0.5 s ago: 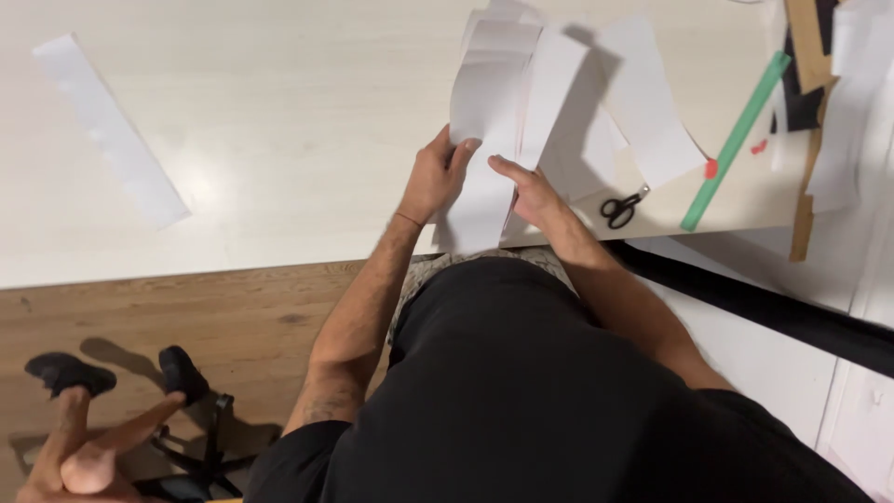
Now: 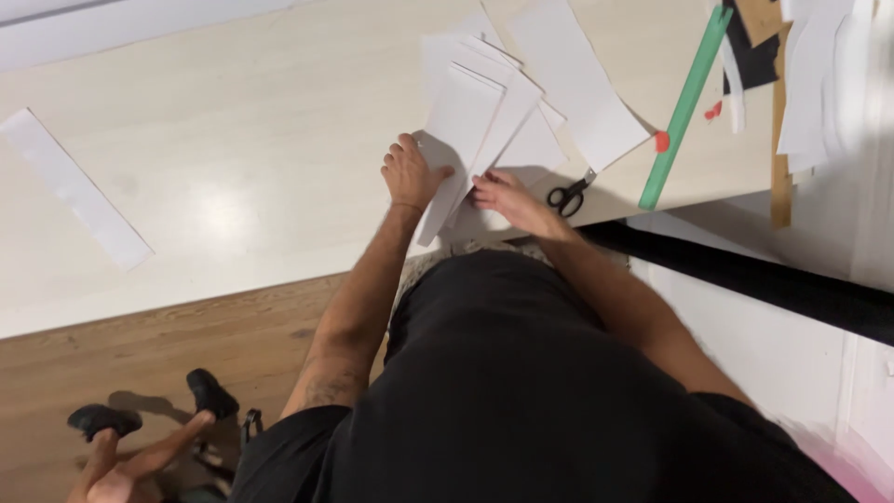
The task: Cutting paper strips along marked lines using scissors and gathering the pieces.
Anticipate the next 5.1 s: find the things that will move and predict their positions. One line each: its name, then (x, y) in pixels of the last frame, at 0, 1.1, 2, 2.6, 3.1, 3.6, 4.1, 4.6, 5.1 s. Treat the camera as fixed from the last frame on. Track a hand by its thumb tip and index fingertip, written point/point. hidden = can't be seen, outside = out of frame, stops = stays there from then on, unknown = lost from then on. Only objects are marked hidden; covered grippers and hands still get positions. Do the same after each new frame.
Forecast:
stack of white paper pieces: (472, 133) (443, 139) (383, 163) (392, 160) (427, 188) (343, 307) (238, 272) (223, 278) (230, 199)
wide curved white paper piece: (580, 81) (580, 81) (582, 81) (561, 72) (599, 77) (457, 161) (369, 233) hidden hidden
left hand: (454, 172)/(413, 148) (470, 180)/(442, 167) (417, 196)/(393, 193) (427, 195)/(401, 192) (442, 218)/(416, 206) (358, 301)/(314, 267) (204, 378)/(146, 333) (180, 305)/(146, 265) (207, 228)/(220, 229)
right hand: (470, 179)/(476, 177) (504, 133)/(500, 99) (607, 131)/(617, 126) (576, 120)/(592, 93) (595, 117)/(597, 114) (474, 206)/(472, 177) (335, 217)/(327, 220) (254, 252)/(254, 216) (228, 251)/(253, 222)

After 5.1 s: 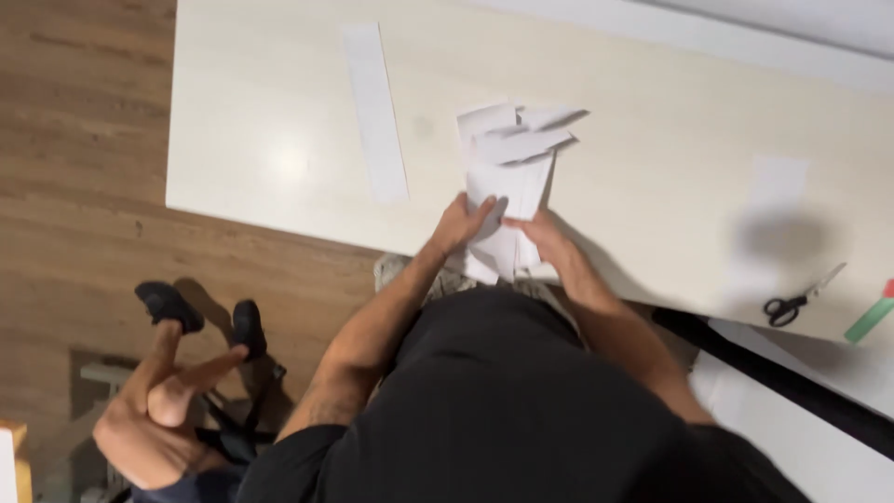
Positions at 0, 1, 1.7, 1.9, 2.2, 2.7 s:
stack of white paper pieces: (511, 179) outside outside stops
long narrow white paper strip: (374, 112) (346, 131) (345, 111) (383, 89) (453, 212) (621, 281)
left hand: (494, 198)/(472, 199) (308, 195)/(311, 175) (309, 151)/(320, 131) (365, 84)/(378, 66) (449, 210)/(488, 217) (558, 179)/(558, 145)
right hand: (489, 224)/(507, 206) outside (414, 177)/(421, 171) (490, 235)/(495, 238) (499, 236)/(523, 200) (653, 322)/(648, 298)

